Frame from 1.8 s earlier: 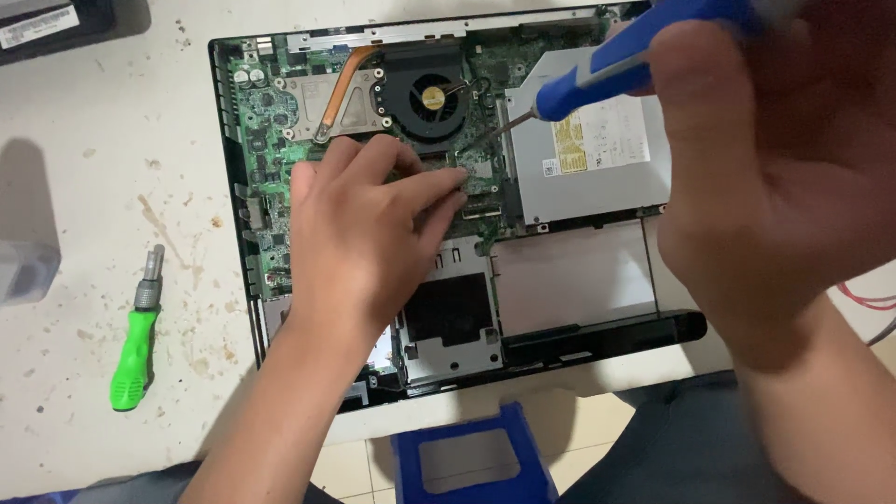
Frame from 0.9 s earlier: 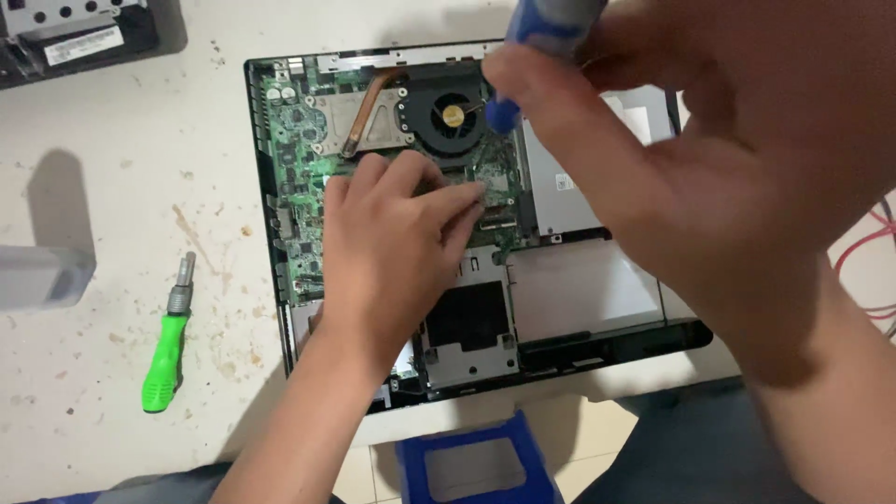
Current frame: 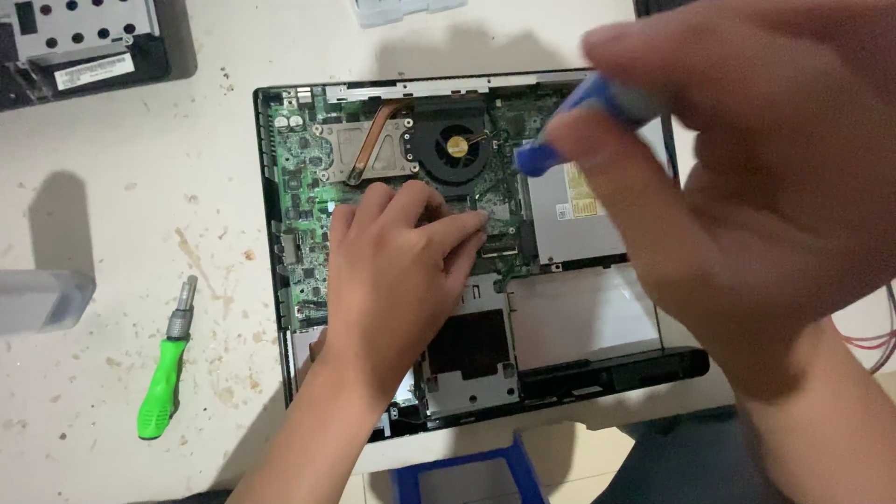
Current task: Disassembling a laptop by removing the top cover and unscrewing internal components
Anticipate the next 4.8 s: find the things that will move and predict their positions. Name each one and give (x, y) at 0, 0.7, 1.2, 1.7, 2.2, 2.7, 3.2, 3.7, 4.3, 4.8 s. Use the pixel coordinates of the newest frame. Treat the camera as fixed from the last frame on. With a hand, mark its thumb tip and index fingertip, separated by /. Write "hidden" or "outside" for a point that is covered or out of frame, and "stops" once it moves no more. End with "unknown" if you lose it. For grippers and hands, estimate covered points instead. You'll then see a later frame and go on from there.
blue and gray screwdriver: (560, 133) (559, 124) (554, 122) (564, 120) (568, 123) (569, 126) (562, 136) (578, 138) (580, 138) (580, 126)
right hand: (586, 102)/(669, 37) (639, 113)/(744, 43) (603, 106)/(670, 30) (641, 114)/(667, 25) (642, 108)/(686, 20) (651, 127)/(666, 33) (657, 118)/(713, 33) (670, 110)/(717, 46) (642, 126)/(701, 56) (614, 118)/(696, 18)

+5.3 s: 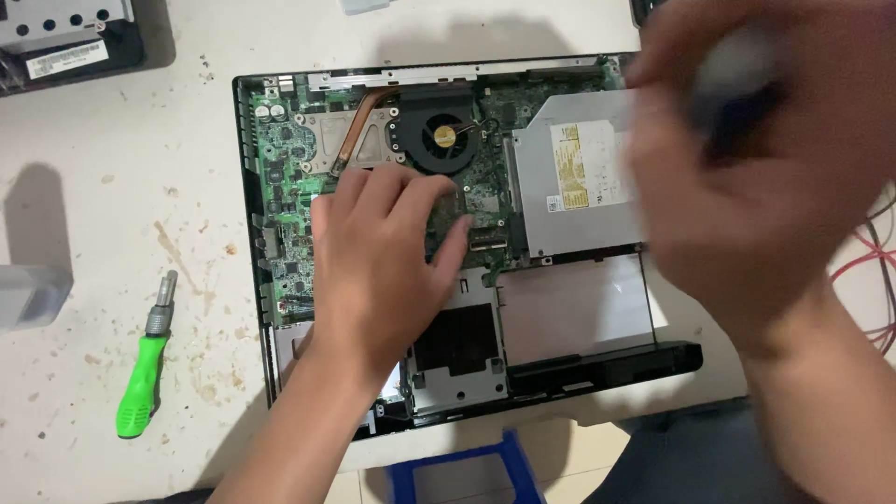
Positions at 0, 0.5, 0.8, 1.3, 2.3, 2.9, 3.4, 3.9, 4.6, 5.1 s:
blue and gray screwdriver: (728, 112) (513, 195) (545, 182) (496, 190) (566, 190) (514, 255) outside outside (533, 225) (523, 215)
left hand: (463, 220)/(450, 193) (460, 221)/(442, 179) (456, 228)/(440, 178) (457, 226)/(441, 182) (436, 197)/(426, 206) (447, 276)/(408, 313) (457, 274)/(416, 274) (423, 238)/(394, 261) (433, 240)/(427, 237) (439, 237)/(435, 234)
right hand: (643, 69)/(646, 26) (480, 197)/(463, 181) (486, 196)/(483, 190) (479, 195)/(473, 181) (459, 212)/(450, 197) (444, 293)/(458, 300) (542, 13)/(542, 9) outside (495, 240)/(475, 180) (489, 234)/(467, 189)

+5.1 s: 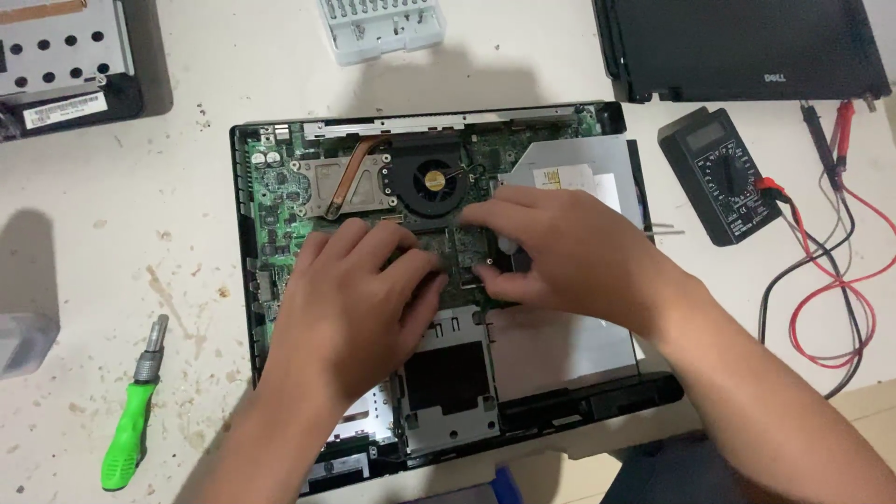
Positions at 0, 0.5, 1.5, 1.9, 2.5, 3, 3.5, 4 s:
blue and gray screwdriver: (515, 251) (573, 214) (568, 187) (606, 152) (535, 182) (527, 142) (687, 126) (534, 176)
small green circuit card: (472, 248) (471, 245) (537, 195) (531, 148) (489, 239) stops
left hand: (437, 273)/(432, 269) (439, 273)/(426, 271) (440, 273)/(432, 267) (442, 272)/(431, 268) (443, 274)/(430, 271) (442, 273)/(430, 267) (439, 274)/(430, 264) (440, 252)/(431, 203)
right hand: (484, 269)/(463, 227) (492, 263)/(462, 217) (535, 216)/(490, 179) (533, 163)/(522, 150) (491, 183)/(492, 179) (496, 160)/(479, 165) (607, 129)/(606, 99) (497, 185)/(495, 159)

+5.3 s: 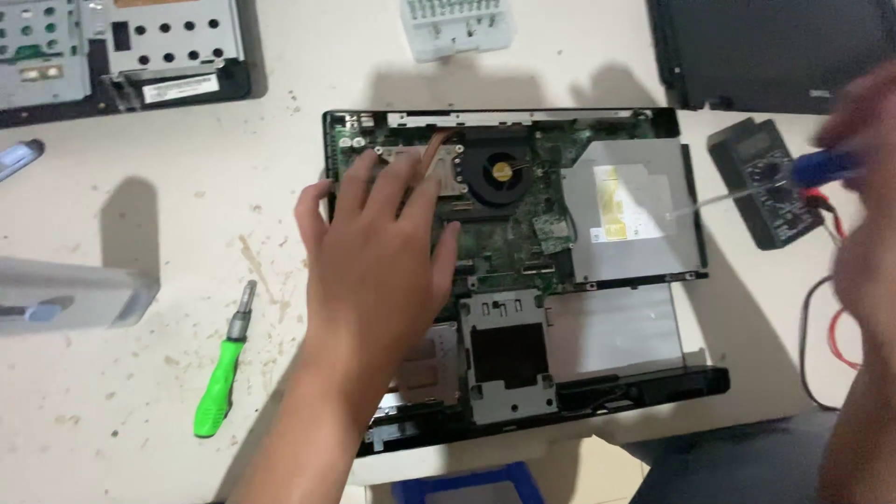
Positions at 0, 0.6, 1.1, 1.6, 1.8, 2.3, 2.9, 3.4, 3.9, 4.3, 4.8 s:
blue and gray screwdriver: (812, 169) (562, 99) (554, 106) (546, 120) (545, 144) (555, 102) (543, 97) (505, 59) (538, 95) (519, 72) (515, 71)
left hand: (453, 229)/(442, 169) (464, 247)/(462, 185) stops
right hand: (834, 126)/(812, 124) (542, 46)/outside (535, 50)/outside (526, 68)/(613, 21) (521, 114)/(598, 74) (570, 23)/outside (456, 108)/(571, 3) (532, 31)/outside (564, 70)/outside (544, 44)/outside (538, 18)/outside

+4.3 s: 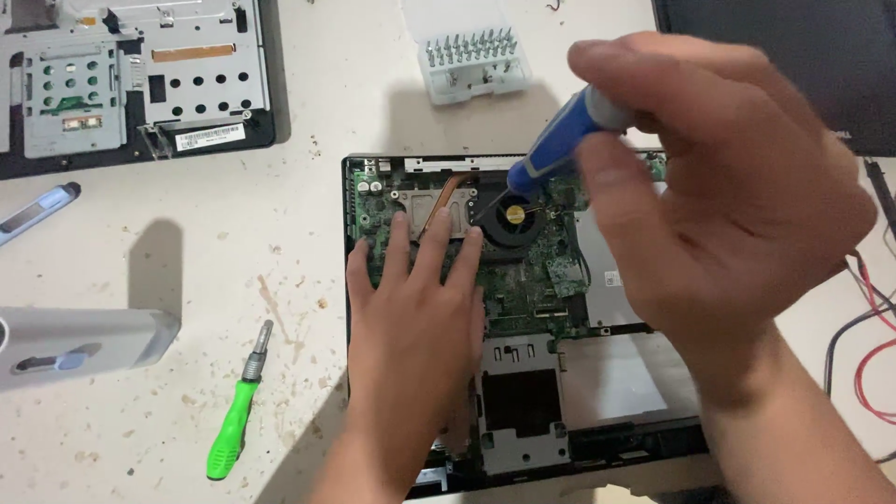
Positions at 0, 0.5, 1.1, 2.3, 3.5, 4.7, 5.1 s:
left hand: (480, 293)/(478, 231) (479, 299)/(478, 232) (482, 296)/(470, 229) (484, 297)/(474, 232) (487, 297)/(474, 226) (444, 229)/(458, 224) (456, 222)/(455, 223)
right hand: (569, 129)/(606, 68) (563, 102)/(604, 48) (561, 111)/(620, 56) (576, 108)/(625, 52) (566, 111)/(621, 61) unknown

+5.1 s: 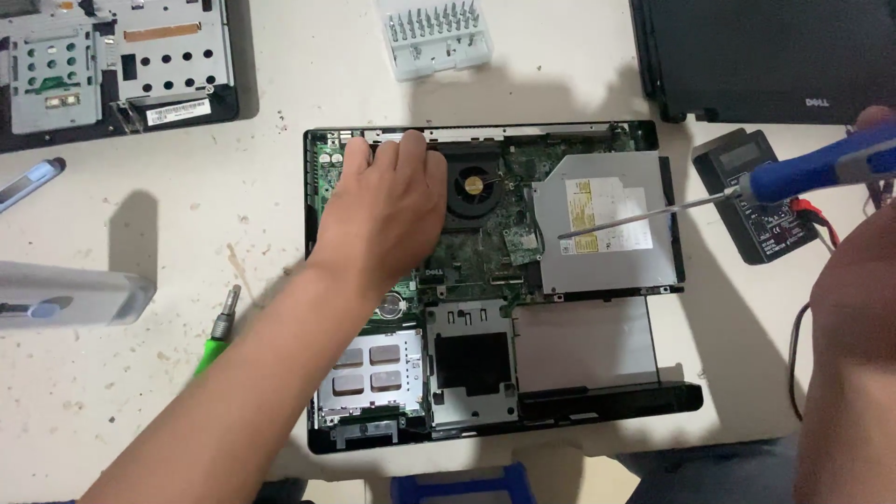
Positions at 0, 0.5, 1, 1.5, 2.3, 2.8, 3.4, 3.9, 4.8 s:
blue and gray screwdriver: hidden (657, 108) (478, 101) (473, 109) (461, 99) (459, 98) (513, 123) (464, 176) (447, 177)
left hand: (419, 181)/(421, 184) (410, 220)/(411, 193) (412, 240)/(422, 186) (415, 241)/(422, 187) (416, 225)/(421, 199) (419, 225)/(421, 202) (397, 196)/(404, 194) (387, 196)/(392, 189) (387, 201)/(384, 196)

